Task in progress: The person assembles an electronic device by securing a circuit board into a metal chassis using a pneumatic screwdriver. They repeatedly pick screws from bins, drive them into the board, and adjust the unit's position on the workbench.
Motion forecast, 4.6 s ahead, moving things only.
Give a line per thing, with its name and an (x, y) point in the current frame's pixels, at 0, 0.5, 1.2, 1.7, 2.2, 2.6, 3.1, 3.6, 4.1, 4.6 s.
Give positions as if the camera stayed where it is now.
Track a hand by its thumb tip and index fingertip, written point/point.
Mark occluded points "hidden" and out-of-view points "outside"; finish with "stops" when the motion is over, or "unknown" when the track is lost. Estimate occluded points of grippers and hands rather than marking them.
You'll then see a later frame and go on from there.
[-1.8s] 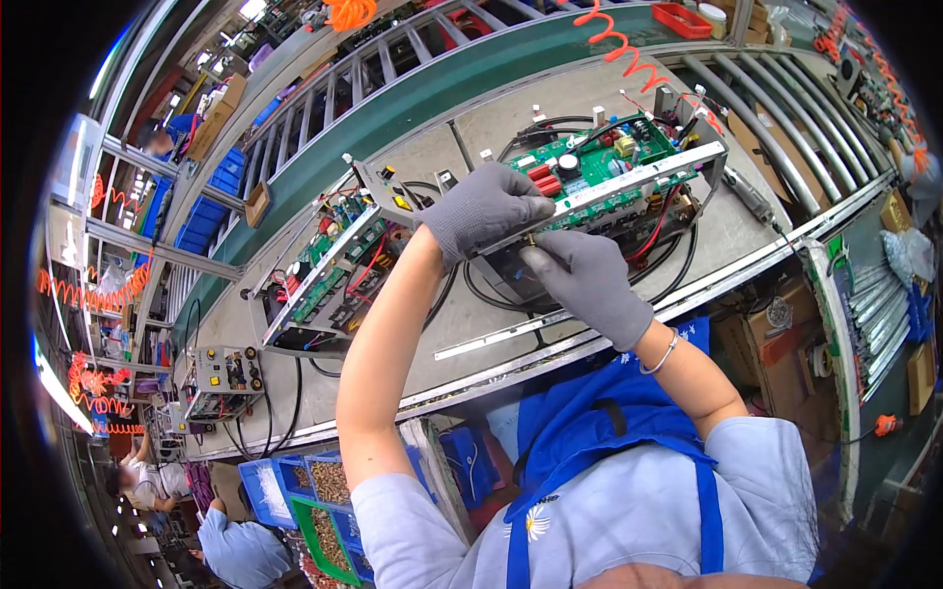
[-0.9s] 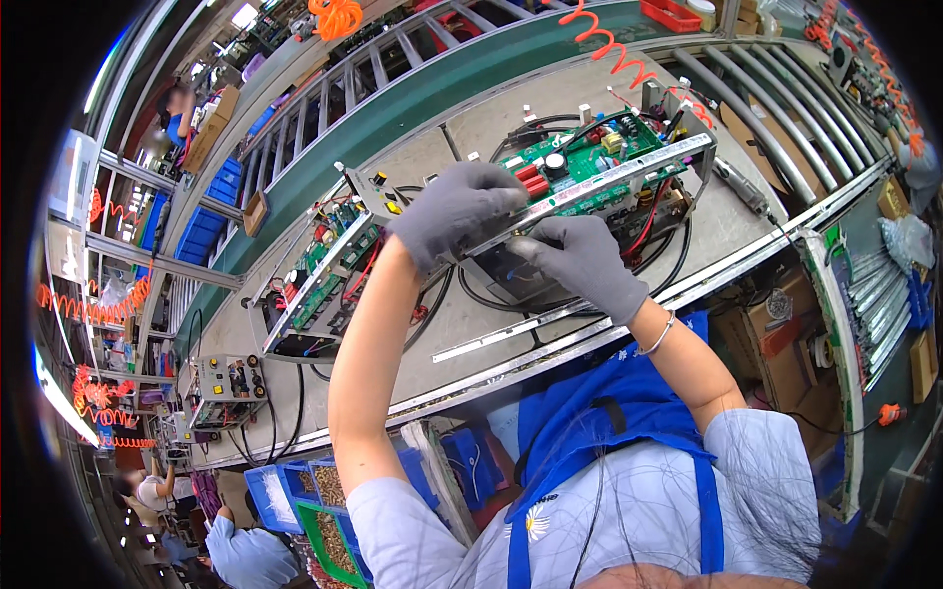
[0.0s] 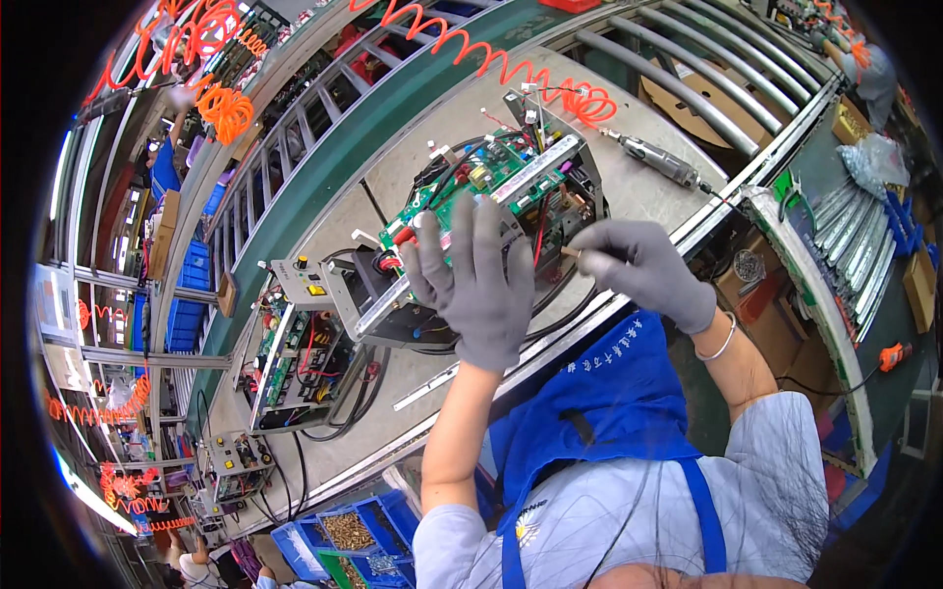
metal chassis with green circuit board: (471, 247) (471, 247) (471, 247) (471, 247) (460, 244) (450, 239) (444, 238) (440, 227) (437, 229) (436, 241)
pneumatic screwdriver with orange coiled hose: (662, 162) (662, 162) (662, 162) (662, 162) (662, 162) (662, 162) (662, 162) (649, 161) (640, 160) (709, 104)
small brass bolt: (570, 252) (506, 218) (495, 219) (488, 214) (482, 209) (474, 202) (463, 194) (453, 185) hidden hidden
left hand: (527, 249)/(481, 201) (504, 206)/(483, 193) (497, 210)/(470, 197) (498, 210)/(478, 200) (477, 203)/(470, 195) (474, 189)/(460, 182) (463, 185)/(450, 181) (470, 189)/(432, 175) (473, 183)/(433, 171) (474, 168)/(432, 157)
right hand: (582, 267)/(570, 259) (517, 225)/(516, 217) (506, 220)/(508, 238) (501, 214)/(503, 219) (489, 215)/(495, 209) (481, 198)/(492, 191) (474, 199)/(514, 196) (474, 166)/(509, 171) (643, 173)/(644, 155) (700, 66)/(688, 11)

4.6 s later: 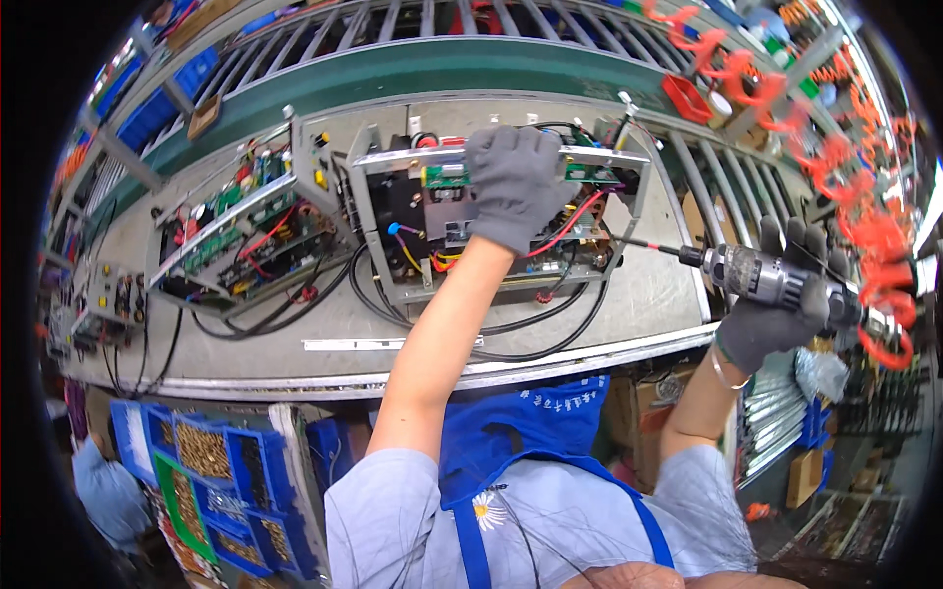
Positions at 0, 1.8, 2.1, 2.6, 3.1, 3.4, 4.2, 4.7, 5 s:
metal chassis with green circuit board: (494, 218) (508, 230) (485, 236) stops
pneumatic screwdriver with orange coiled hose: (781, 286) (734, 398) (691, 383) (555, 385) (362, 381) (302, 426) (548, 424) (631, 398) (635, 314)
left hand: (574, 185)/(552, 148) (587, 240)/(568, 189) (550, 266)/(535, 212) (240, 516)/(231, 499) (268, 484)/(267, 479) (254, 480)/(253, 471) (368, 359)/(403, 361) (390, 339)/(422, 344) (398, 292)/(341, 270)
right hand: (812, 276)/(826, 238) (770, 496)/(781, 468) (752, 430)/(749, 407) (673, 396)/(672, 365) (481, 341)/(496, 304) (404, 346)/(424, 303) (586, 460)/(636, 411) (654, 435)/(689, 393) (715, 344)/(724, 300)

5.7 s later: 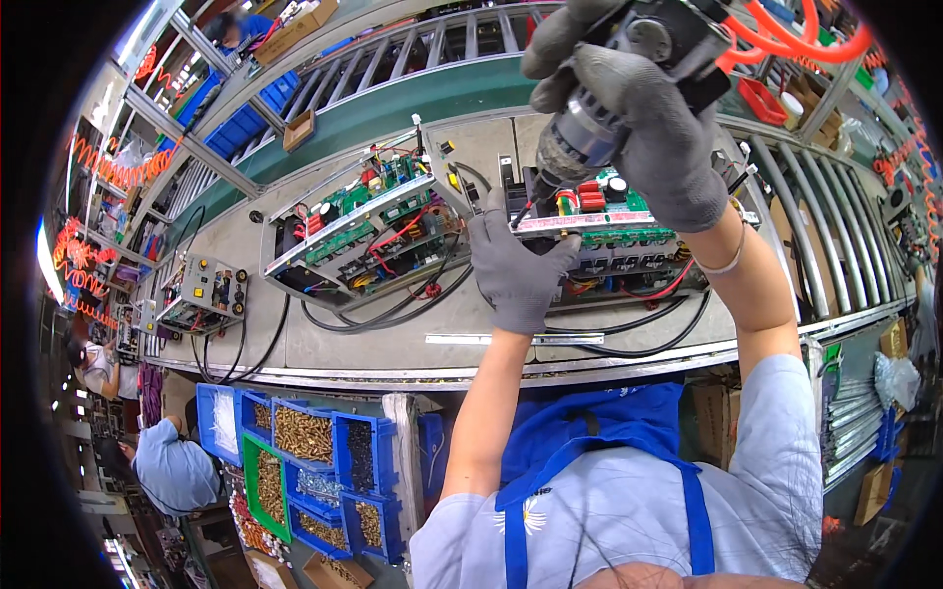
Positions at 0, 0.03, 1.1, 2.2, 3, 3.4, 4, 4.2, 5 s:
pneumatic screwdriver with orange coiled hose: (619, 88) (618, 91) (506, 105) (809, 361) (863, 387) (862, 381) (877, 395) (883, 380) (864, 135)
small black screw: hidden hidden hidden (622, 322) (731, 301) (742, 299) (816, 264) (807, 251) (756, 209)
left hand: (572, 239)/(497, 192) (572, 239)/(497, 192) (467, 308)/(469, 294) (597, 303)/(613, 310) (725, 275)/(727, 293) (742, 275)/(738, 302) (725, 182)/(728, 165) (722, 206)/(723, 199) (736, 217)/(736, 209)
right hand: (600, 56)/(562, 33) (588, 56)/(557, 30) (454, 71)/(431, 35) (802, 397)/(829, 336) (862, 406)/(900, 373) (868, 399)/(900, 368) (883, 439)/(915, 414) (889, 417)/(922, 385) (861, 106)/(846, 78)

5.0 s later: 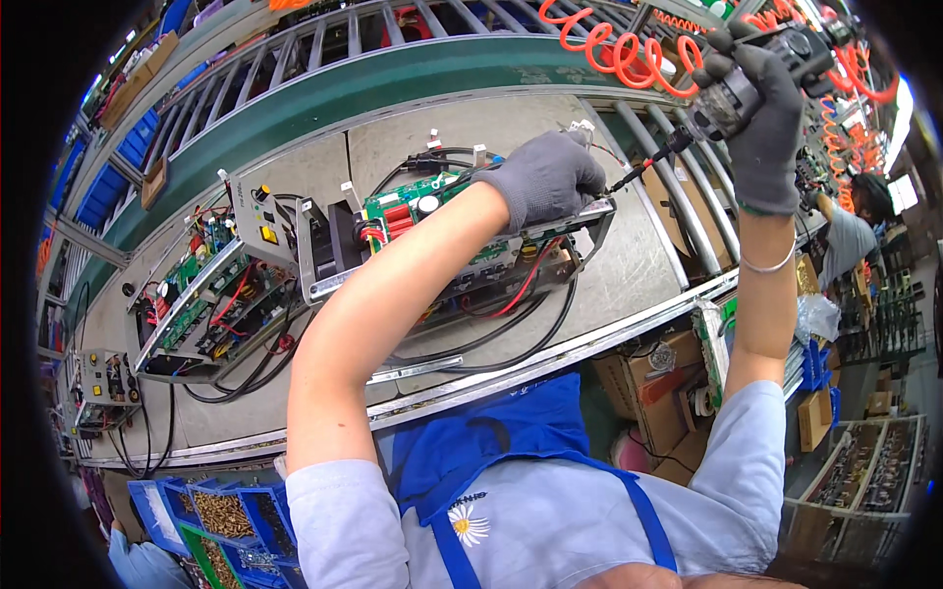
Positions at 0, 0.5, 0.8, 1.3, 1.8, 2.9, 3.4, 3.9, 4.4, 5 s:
pneumatic screwdriver with orange coiled hose: (751, 88) (673, 75) (683, 93) (679, 99) (677, 100) (674, 99) (782, 244) (573, 384) (468, 427) (488, 392)
left hand: (587, 202)/(586, 193) (584, 204)/(590, 191) (579, 200)/(583, 189) (586, 216)/(583, 191) (584, 210)/(581, 195) (580, 197)/(581, 189) (566, 165)/(566, 153) (520, 382)/(516, 361) (254, 510)/(240, 501) (253, 548)/(250, 546)
right hand: (750, 55)/(729, 26) (660, 20)/(650, 23) (663, 47)/(654, 17) (670, 40)/(669, 39) (675, 39)/(667, 27) (676, 32)/(655, 23) (782, 247)/(761, 188) (530, 403)/(527, 334) (460, 440)/(432, 415) (502, 410)/(460, 379)

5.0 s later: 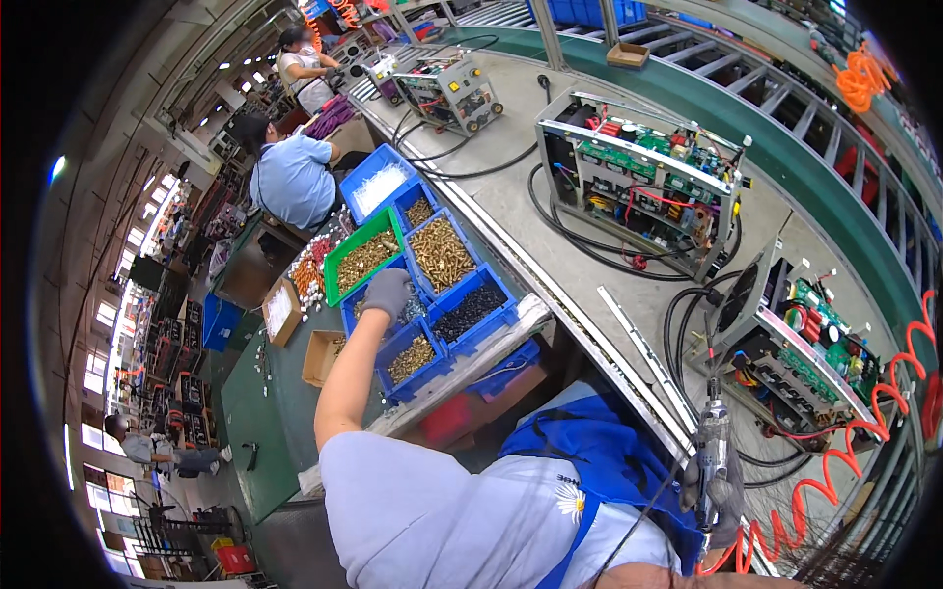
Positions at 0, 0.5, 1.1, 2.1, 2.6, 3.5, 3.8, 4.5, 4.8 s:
pneumatic screwdriver with orange coiled hose: (715, 464) (745, 495) (760, 553) (771, 553) (768, 549) (778, 556) (771, 560) (781, 538) (780, 536)
left hand: (406, 288)/(405, 285) (413, 244)/(420, 231) (841, 319)/(848, 323) (839, 378)/(841, 378) (840, 404)/(846, 394) (847, 382)/(852, 379) (813, 239)/(835, 229) (404, 314)/(393, 316) (398, 302)/(389, 304)
right hand: (717, 483)/(706, 436) (748, 520)/(743, 461) (746, 575)/(777, 515) (771, 574)/(778, 514) (764, 555)/(786, 520) (773, 563)/(794, 517) (780, 561)/(787, 529) (780, 515)/(778, 487) (780, 522)/(776, 491)

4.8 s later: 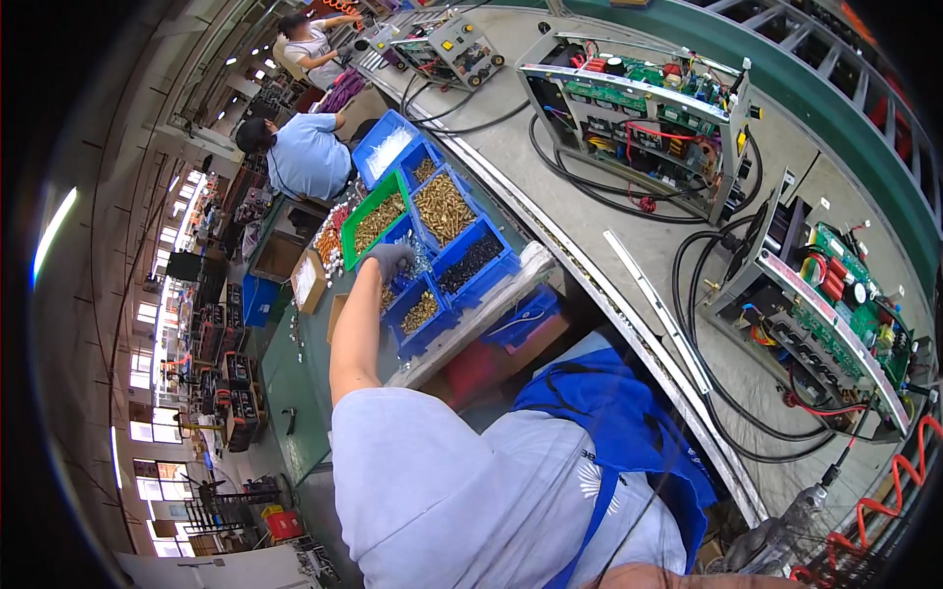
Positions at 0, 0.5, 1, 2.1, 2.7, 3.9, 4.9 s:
pneumatic screwdriver with orange coiled hose: (785, 530) (761, 553) (765, 546) (763, 545) (735, 570) (701, 497) (701, 493)
small steel wrench: hidden (532, 185) (900, 286) (907, 317) (860, 178) hidden hidden
left hand: (415, 256)/(405, 259) (503, 168)/(519, 183) (896, 341)/(898, 344) (884, 365)/(883, 362) (870, 247)/(874, 247) (694, 187)/(715, 199) (791, 259)/(806, 268)
right hand: (786, 514)/(791, 475) (775, 548)/(788, 495) (763, 566)/(784, 501) (759, 557)/(786, 499) (738, 581)/(769, 524) (676, 517)/(731, 447) (704, 522)/(712, 443)

